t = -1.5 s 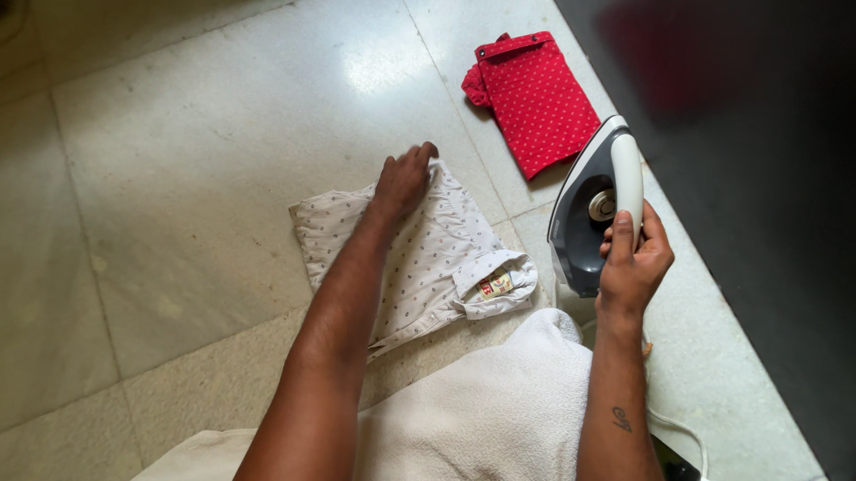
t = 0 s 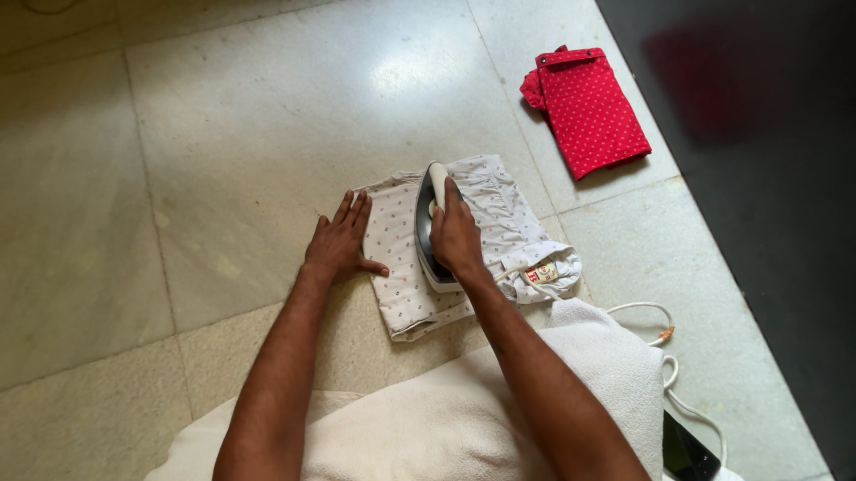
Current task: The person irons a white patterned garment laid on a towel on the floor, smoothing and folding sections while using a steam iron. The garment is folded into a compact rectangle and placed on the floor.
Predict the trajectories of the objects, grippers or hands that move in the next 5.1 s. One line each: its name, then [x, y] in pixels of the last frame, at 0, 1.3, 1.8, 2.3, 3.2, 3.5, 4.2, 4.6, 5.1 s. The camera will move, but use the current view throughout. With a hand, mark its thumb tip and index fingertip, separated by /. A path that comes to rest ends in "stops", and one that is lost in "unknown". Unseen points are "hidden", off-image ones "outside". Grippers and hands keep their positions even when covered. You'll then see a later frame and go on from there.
white and dark grey iron: [436, 227] [497, 226] [447, 240] [439, 225] [491, 214] [453, 224] [430, 240] [438, 255] [439, 271]
left hand: [388, 281]/[366, 197] [384, 281]/[364, 198] [392, 272]/[367, 200] [393, 287]/[369, 207] [389, 291]/[369, 212] [388, 295]/[366, 218] [376, 316]/[361, 223] [382, 282]/[361, 222] [367, 260]/[362, 221]
right hand: [438, 209]/[451, 178] [509, 199]/[528, 175] [456, 232]/[458, 194] [438, 209]/[445, 173] [488, 189]/[518, 153] [454, 216]/[453, 190] [436, 248]/[412, 232] [442, 268]/[418, 257] [446, 283]/[421, 273]

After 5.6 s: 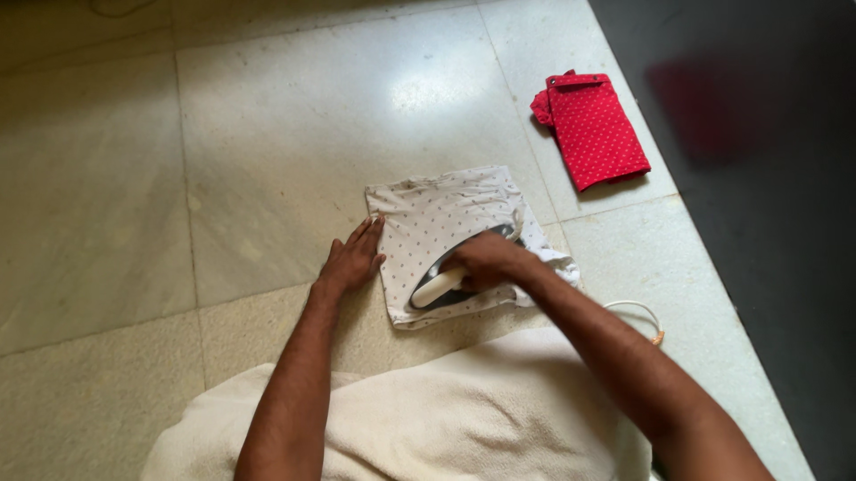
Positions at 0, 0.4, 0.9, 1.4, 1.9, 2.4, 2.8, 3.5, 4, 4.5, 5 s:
white and dark grey iron: [460, 270] [476, 257] [481, 249] [508, 245] [512, 223] [494, 206] [527, 211] [513, 226] [501, 204] [546, 216] [518, 216]
white patterned shirt: [449, 238] [449, 238] [449, 238] [449, 238] [449, 238] [449, 238] [449, 238] [449, 238] [449, 238] [449, 238] [433, 254]
left hand: [384, 258]/[379, 219] [388, 260]/[387, 225] [423, 312]/[398, 248] [420, 318]/[396, 248] [421, 317]/[396, 248] [418, 319]/[396, 249] [420, 319]/[396, 250] [420, 319]/[396, 249] [419, 320]/[396, 251] [420, 319]/[396, 250] [393, 324]/[374, 254]
right hand: [465, 287]/[440, 273] [484, 270]/[457, 255] [489, 261]/[461, 252] [518, 253]/[490, 242] [519, 220]/[511, 208] [492, 190]/[486, 163] [525, 192]/[527, 163] [515, 224]/[498, 199] [496, 189]/[497, 163] [548, 200]/[558, 174] [526, 209]/[534, 185]

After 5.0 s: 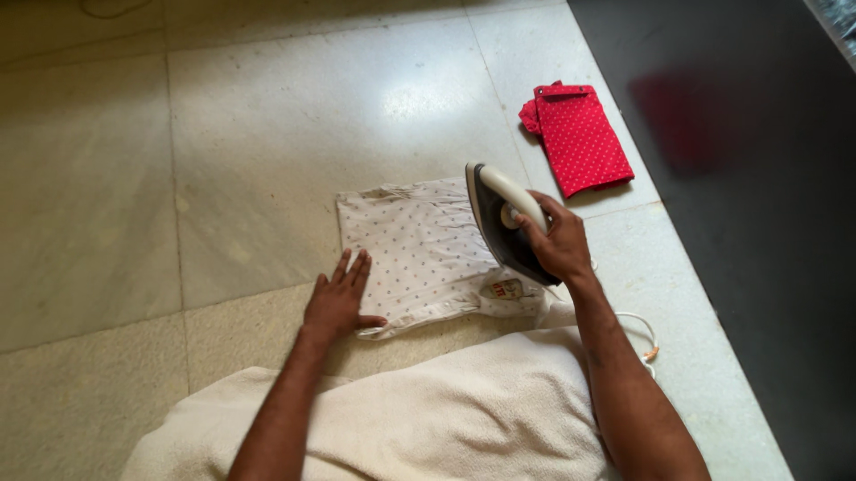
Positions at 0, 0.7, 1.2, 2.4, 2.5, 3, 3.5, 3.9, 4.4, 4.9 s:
white and dark grey iron: [508, 222] [526, 218] [526, 223] [509, 230] [478, 243] [424, 261] [426, 261] [427, 244] [436, 216] [435, 209]
white patterned shirt: [425, 255] [375, 268] [380, 270] [424, 245] [414, 260] stops
left hand: [383, 328]/[366, 258] [321, 331]/[299, 277] [323, 303]/[301, 280] [456, 322]/[447, 282] [464, 333]/[455, 289] [467, 358]/[457, 304] [465, 357]/[463, 308] stops
right hand: [517, 215]/[524, 192] [533, 213]/[544, 192] [532, 211]/[543, 195] [512, 222]/[515, 194] [477, 244]/[475, 216] [420, 265]/[409, 243] [420, 265]/[410, 245] [425, 237]/[423, 215] [432, 202]/[434, 185] [431, 195]/[435, 177]

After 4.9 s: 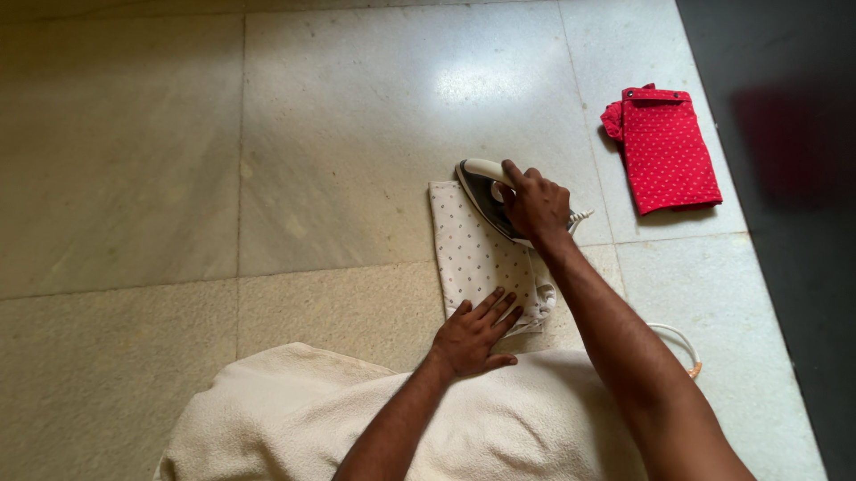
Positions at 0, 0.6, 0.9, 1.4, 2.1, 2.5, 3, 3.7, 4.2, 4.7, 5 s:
white and dark grey iron: [500, 200] [535, 243] [491, 258] [486, 251] [473, 223] [519, 212] [494, 243] [490, 273] [529, 286] [503, 266] [479, 243]
left hand: [516, 362]/[517, 308] [518, 363]/[520, 307] [518, 363]/[519, 309] [517, 362]/[518, 308] [518, 364]/[517, 307] [518, 365]/[519, 307] [440, 245]/[440, 219] [430, 240]/[445, 215] [430, 240]/[444, 213] [476, 333]/[497, 312] [468, 335]/[491, 309]
right hand: [498, 185]/[504, 166] [530, 230]/[531, 209] [479, 265]/[493, 246] [470, 255]/[492, 236] [461, 222]/[477, 210] [504, 201]/[527, 199] [480, 249]/[494, 237] [486, 284]/[484, 262] [528, 292]/[530, 275] [497, 267]/[509, 259] [469, 244]/[485, 225]

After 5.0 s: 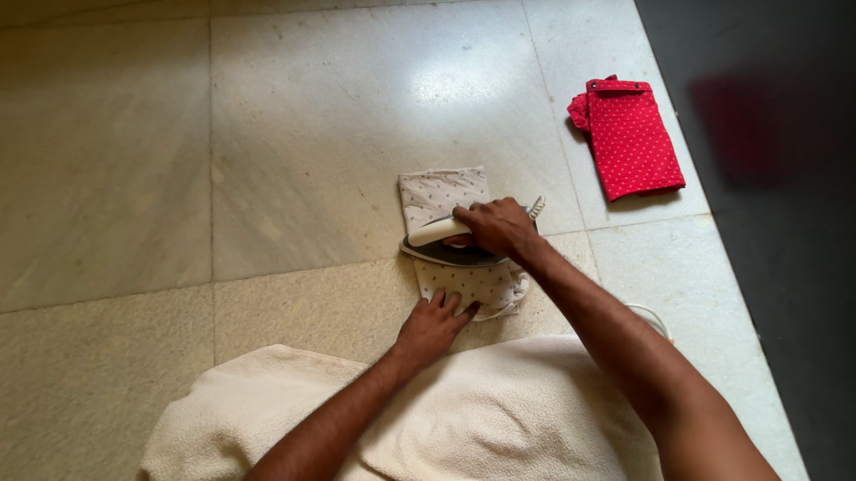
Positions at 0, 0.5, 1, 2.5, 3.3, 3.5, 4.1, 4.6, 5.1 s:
white and dark grey iron: [459, 239] [464, 228] [470, 194] [395, 259] [420, 251] [435, 246] [471, 237] [493, 262] [404, 254]
left hand: [453, 331]/[475, 304] [454, 333]/[476, 305] [456, 337]/[478, 304] [368, 279]/[349, 235] [367, 282]/[344, 233] [366, 282]/[344, 234] [366, 283]/[345, 233] [350, 263]/[342, 229] [355, 281]/[339, 237]
right hand: [450, 241]/[464, 222] [456, 226]/[473, 216] [460, 182]/[480, 180] [388, 250]/[394, 214] [414, 240]/[416, 207] [431, 235]/[433, 204] [472, 219]/[480, 190] [490, 249]/[495, 215] [400, 238]/[398, 207]

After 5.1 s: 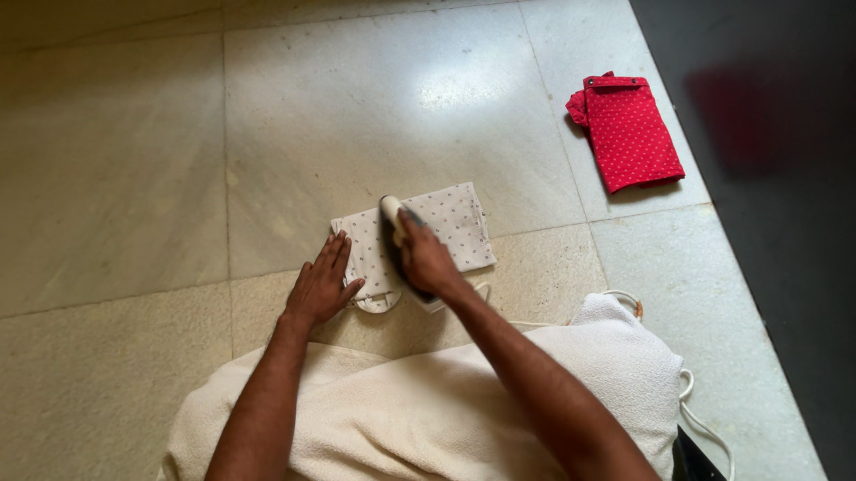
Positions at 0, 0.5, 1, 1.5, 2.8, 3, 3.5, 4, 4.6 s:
white and dark grey iron: [408, 251] [453, 230] [510, 237] [644, 215] [680, 260] stops
white patterned shirt: [417, 239] [417, 239] [417, 239] [417, 239] [412, 242] [416, 242] [421, 237] [467, 195] [666, 96]
left hand: [363, 280]/[346, 238] [362, 281]/[345, 238] [362, 281]/[346, 238] [362, 281]/[344, 237] [349, 277]/[330, 270] [362, 287]/[341, 273] [369, 277]/[348, 245] [397, 184]/[386, 151] [609, 35]/[616, 30]
right hand: [404, 236]/[401, 206] [454, 212]/[451, 186] [512, 210]/[519, 201] [647, 220]/[650, 211] [659, 305]/[676, 289] [675, 356]/[668, 352] [467, 221]/[491, 206] [514, 204]/[519, 193] [667, 157]/[685, 150]

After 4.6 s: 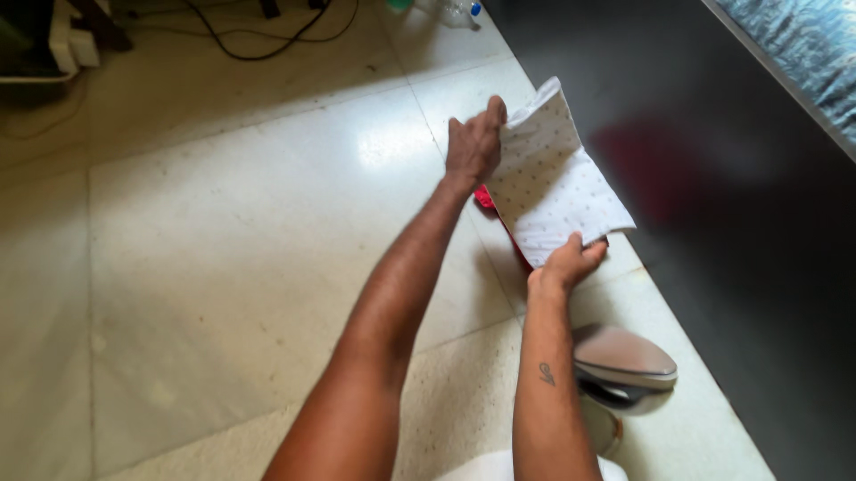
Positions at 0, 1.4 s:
white patterned shirt: [554, 180] [533, 196]
left hand: [492, 119]/[497, 114] [321, 441]/[318, 435]
right hand: [574, 232]/[591, 221] [420, 416]/[427, 413]

